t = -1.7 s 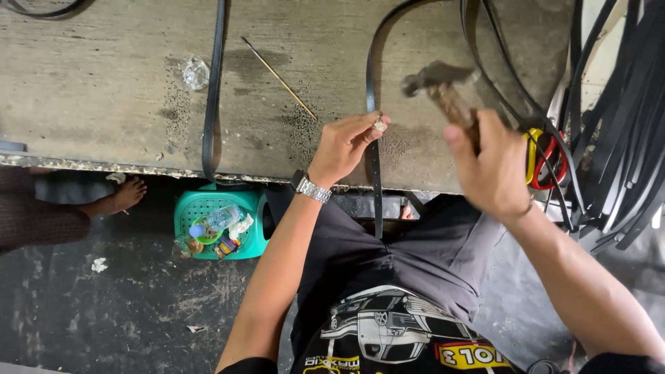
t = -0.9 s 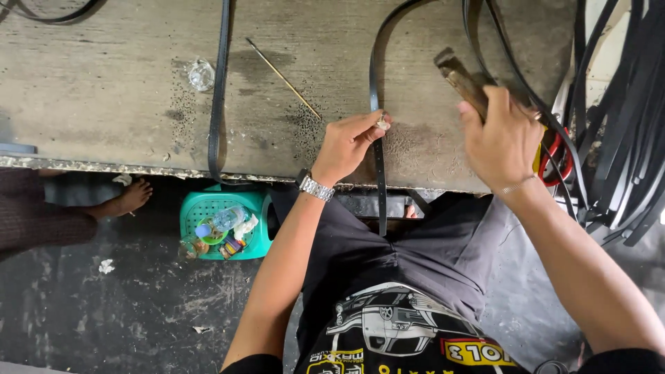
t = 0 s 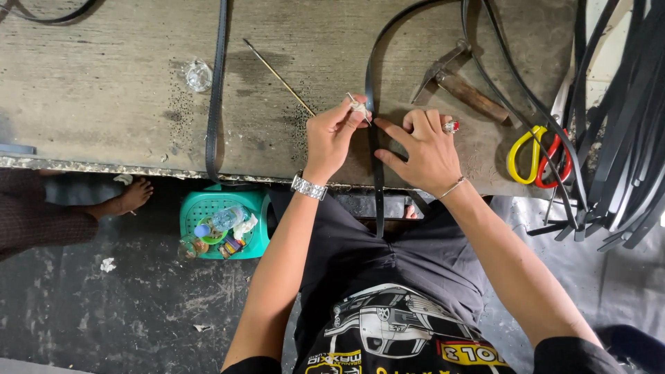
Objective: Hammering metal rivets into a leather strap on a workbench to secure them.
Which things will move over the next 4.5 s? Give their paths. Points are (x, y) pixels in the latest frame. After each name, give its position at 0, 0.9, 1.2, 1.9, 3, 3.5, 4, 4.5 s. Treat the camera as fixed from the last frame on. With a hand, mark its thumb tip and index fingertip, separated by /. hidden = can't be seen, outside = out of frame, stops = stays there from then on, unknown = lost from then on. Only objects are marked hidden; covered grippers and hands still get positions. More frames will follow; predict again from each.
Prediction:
wooden-handled hammer: (459, 88) (459, 88) (458, 87) (447, 112) (463, 87) stops
thin metal punch with white wrapped grip: (359, 109) (370, 113) (376, 117) (376, 121) (345, 104) (364, 109) (367, 110) (362, 108)
left hand: (360, 111)/(364, 96) (375, 118)/(378, 104) (378, 123)/(382, 109) (381, 127)/(384, 110) (346, 107)/(350, 93) (368, 113)/(370, 99) (372, 116)/(374, 101) (365, 113)/(367, 96)
right hand: (379, 150)/(382, 125) (384, 150)/(389, 122) (455, 108)/(479, 95) (443, 144)/(457, 133) (373, 143)/(375, 114) stops

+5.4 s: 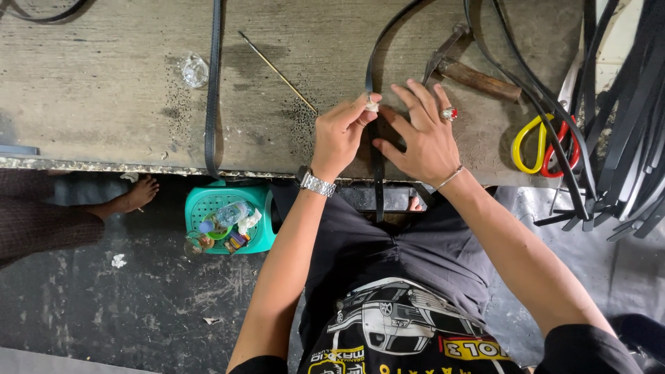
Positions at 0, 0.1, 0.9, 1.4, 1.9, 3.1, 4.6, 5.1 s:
wooden-handled hammer: (465, 75) (465, 75) (416, 107) (439, 93) (467, 81) (467, 81) (471, 76) (445, 97)
left hand: (377, 111)/(379, 95) (378, 112)/(380, 94) (380, 117)/(381, 98) (379, 116)/(383, 100) (378, 112)/(380, 93) (362, 100)/(366, 85) (374, 106)/(379, 91) (377, 110)/(381, 96)
right hand: (373, 138)/(380, 109) (405, 117)/(400, 95) (417, 129)/(434, 116) (436, 119)/(454, 110) (391, 121)/(394, 96) (370, 140)/(377, 114) (465, 81)/(482, 91) (438, 128)/(464, 114)

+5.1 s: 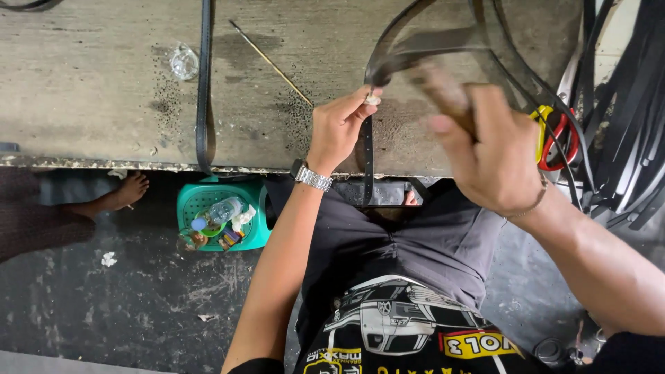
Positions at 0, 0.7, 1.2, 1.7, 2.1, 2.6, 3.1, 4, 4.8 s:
thin metal punch with white wrapped grip: (372, 100) (370, 99) (311, 89) (343, 195) (317, 191) (370, 123) (365, 120) (357, 114) (357, 114)
black leather strap: (371, 64) (371, 64) (371, 64) (366, 87) (355, 81) (458, 51) (437, 102) (276, 155) hidden
left hand: (374, 104)/(378, 89) (373, 104)/(376, 87) (308, 85)/(323, 82) (370, 191)/(352, 199) (344, 177)/(329, 190) (383, 119)/(368, 124) (415, 56)/(450, 76) (65, 204)/(111, 169) (331, 83)/(338, 72)
right hand: (438, 123)/(464, 108) (441, 85)/(456, 66) (366, 125)/(376, 89) (380, 117)/(371, 97) (360, 236)/(350, 229) (466, 149)/(460, 110) (463, 193)/(454, 169) outside (377, 96)/(374, 82)

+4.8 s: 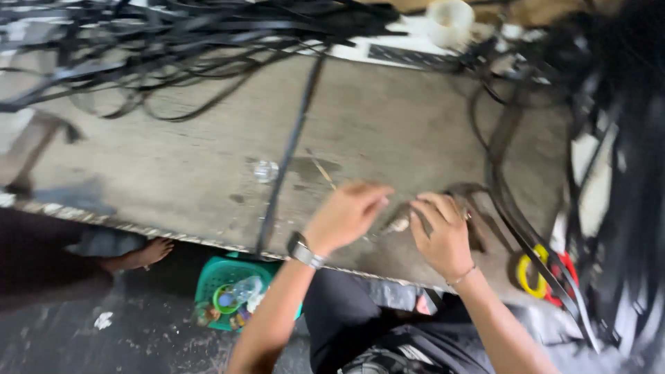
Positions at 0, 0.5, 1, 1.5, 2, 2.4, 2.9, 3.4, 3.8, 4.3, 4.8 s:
thin metal punch with white wrapped grip: (399, 224) (399, 224) (399, 224) (399, 224) (399, 224) (399, 224) (399, 224) (398, 207) (405, 212) (400, 211) (395, 223)
black leather strap: hidden (475, 188) (504, 206) (421, 206) (437, 221) (418, 208) (416, 201) (410, 192) stops
left hand: (384, 198)/(389, 191) (459, 254)/(469, 252) (479, 284)/(489, 282) (419, 282)/(422, 281) (413, 290)/(417, 295) (418, 269)/(430, 277) (422, 253)/(403, 274) (389, 204)/(384, 200) (399, 202)/(395, 199) (390, 203)/(389, 192) (381, 217)/(392, 207)
right hand: (414, 210)/(413, 199) (521, 256)/(533, 249) (508, 260)/(486, 252) (425, 235)/(401, 224) (448, 185)/(431, 184) (441, 145)/(451, 130) (414, 242)/(411, 224) (403, 246)/(409, 211) (409, 245)/(411, 212) (409, 245)/(414, 211) (408, 241)/(416, 210)

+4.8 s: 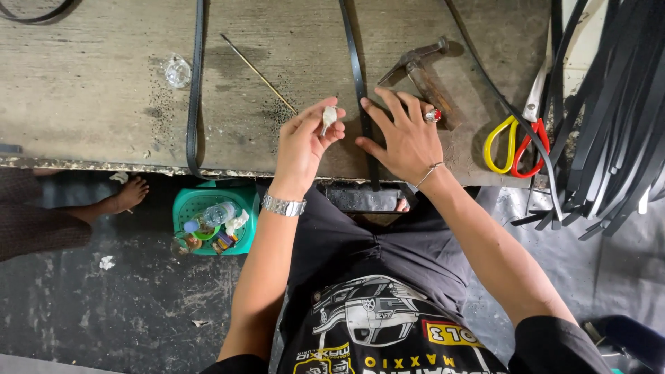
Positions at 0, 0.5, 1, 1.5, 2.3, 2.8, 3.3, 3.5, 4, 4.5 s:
thin metal punch with white wrapped grip: (329, 116) (324, 118) (336, 93) (339, 98) (342, 103) (345, 104) stops
left hand: (320, 114)/(334, 101) (329, 121)/(334, 122) (340, 96)/(341, 83) (345, 102)/(342, 89) (349, 105)/(348, 94) (341, 103)/(352, 94) (345, 105)/(350, 94) (346, 106)/(352, 94) stops

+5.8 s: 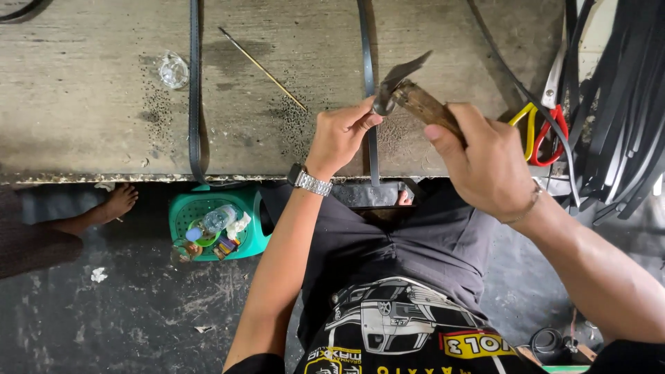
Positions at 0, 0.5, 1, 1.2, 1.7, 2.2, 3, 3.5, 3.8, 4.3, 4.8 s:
wooden-handled hammer: (426, 107) (458, 87) (467, 73) (467, 73) (467, 73) (467, 73) (463, 68) (454, 93) (464, 72) (457, 74) (457, 74)
thin metal punch with white wrapped grip: (374, 112) (378, 110) (375, 107) (356, 91) (358, 92) (360, 92) (372, 103) (373, 106) (373, 108) (369, 105) (355, 97)
left hand: (382, 117)/(383, 100) (381, 118)/(387, 104) (379, 115)/(381, 100) (357, 94)/(363, 81) (356, 94)/(359, 80) (359, 95)/(363, 80) (374, 109)/(377, 94) (375, 111)/(377, 95) (374, 112)/(379, 97) (373, 111)/(373, 95) (356, 99)/(357, 83)
right hand: (428, 129)/(445, 123) (454, 107)/(471, 104) (385, 123)/(389, 94) (372, 130)/(379, 101) (369, 139)/(376, 109) (370, 139)/(377, 109) (457, 96)/(476, 99) (434, 132)/(455, 119) (459, 92)/(479, 85) (377, 125)/(380, 102) (365, 141)/(370, 107)

